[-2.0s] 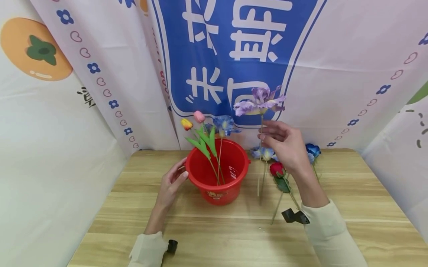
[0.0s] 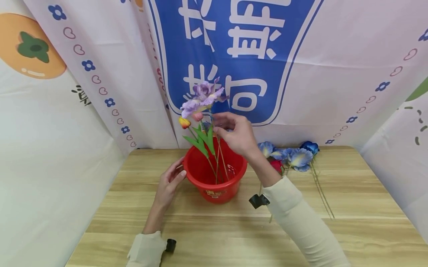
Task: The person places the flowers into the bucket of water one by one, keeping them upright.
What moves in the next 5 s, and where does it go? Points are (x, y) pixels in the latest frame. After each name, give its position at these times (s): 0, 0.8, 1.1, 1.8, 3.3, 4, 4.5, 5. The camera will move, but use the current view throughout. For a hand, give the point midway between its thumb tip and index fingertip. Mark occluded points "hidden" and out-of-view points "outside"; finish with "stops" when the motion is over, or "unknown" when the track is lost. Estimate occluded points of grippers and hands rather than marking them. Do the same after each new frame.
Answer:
purple iris flower: (206, 101) (189, 124) (192, 127) (193, 132) stops
right hand: (208, 123) (193, 142) (194, 146) (196, 150) (252, 140) (280, 155) (287, 166) (287, 171)

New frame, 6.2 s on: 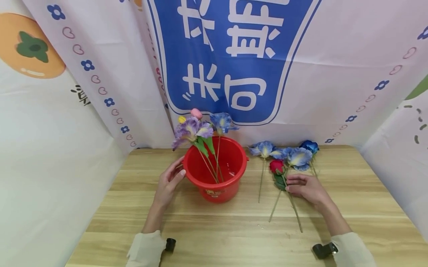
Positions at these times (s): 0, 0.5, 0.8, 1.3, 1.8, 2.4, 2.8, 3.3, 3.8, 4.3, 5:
red rose: (277, 169) (279, 169) (285, 159) (283, 141) (273, 122) (264, 105) (260, 99) (255, 94) (245, 101) (238, 109) (230, 116)
right hand: (279, 183) (282, 184) (286, 176) (281, 159) (269, 143) (257, 128) (252, 122) (246, 118) (235, 122) (231, 129) (225, 135)

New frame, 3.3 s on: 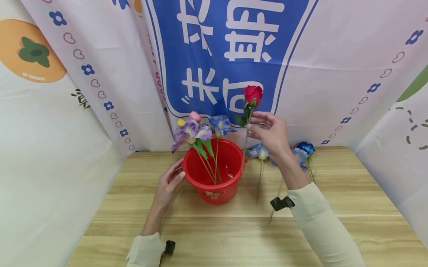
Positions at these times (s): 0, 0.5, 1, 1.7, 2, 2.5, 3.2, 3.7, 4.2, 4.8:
red rose: (253, 97) (242, 104) (236, 111) (228, 118) (223, 121) (226, 126) (229, 138) stops
right hand: (244, 120) (234, 124) (229, 131) (223, 137) (219, 139) (224, 140) (245, 142) (270, 150) (282, 159) (280, 172)

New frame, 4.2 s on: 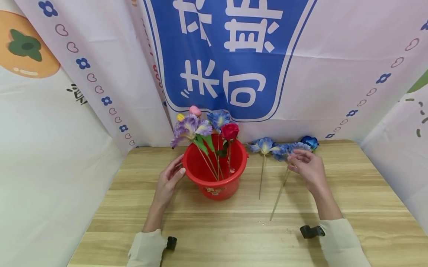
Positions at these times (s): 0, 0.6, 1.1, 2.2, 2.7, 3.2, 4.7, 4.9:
blue iris flower: (296, 150) (296, 150) (296, 153) (300, 123) (289, 112) (282, 100) (240, 85) (235, 84)
right hand: (284, 155) (283, 168) (280, 170) (285, 148) (273, 139) (267, 130) (234, 118) (230, 117)

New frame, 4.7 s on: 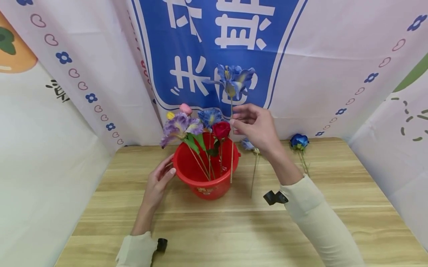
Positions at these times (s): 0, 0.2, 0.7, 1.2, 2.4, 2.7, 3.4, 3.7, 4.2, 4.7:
blue iris flower: (231, 84) (226, 83) (211, 78) (200, 89) (183, 104) (178, 104) (183, 114) (185, 121) stops
right hand: (226, 117) (221, 116) (208, 110) (198, 118) (183, 129) (179, 127) (185, 135) (188, 138) (191, 140) (216, 138)

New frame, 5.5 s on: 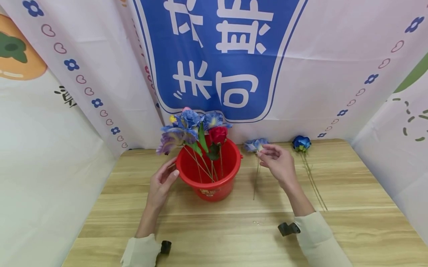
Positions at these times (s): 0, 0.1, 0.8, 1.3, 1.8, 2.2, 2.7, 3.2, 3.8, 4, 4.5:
blue iris flower: (257, 147) (257, 147) (257, 147) (260, 148) (260, 143) (263, 130) (254, 110) (229, 96) (211, 102) (206, 104) (196, 114)
right hand: (254, 150) (256, 152) (255, 162) (253, 162) (253, 159) (255, 146) (246, 132) (223, 119) (204, 123) (200, 127) (195, 135)

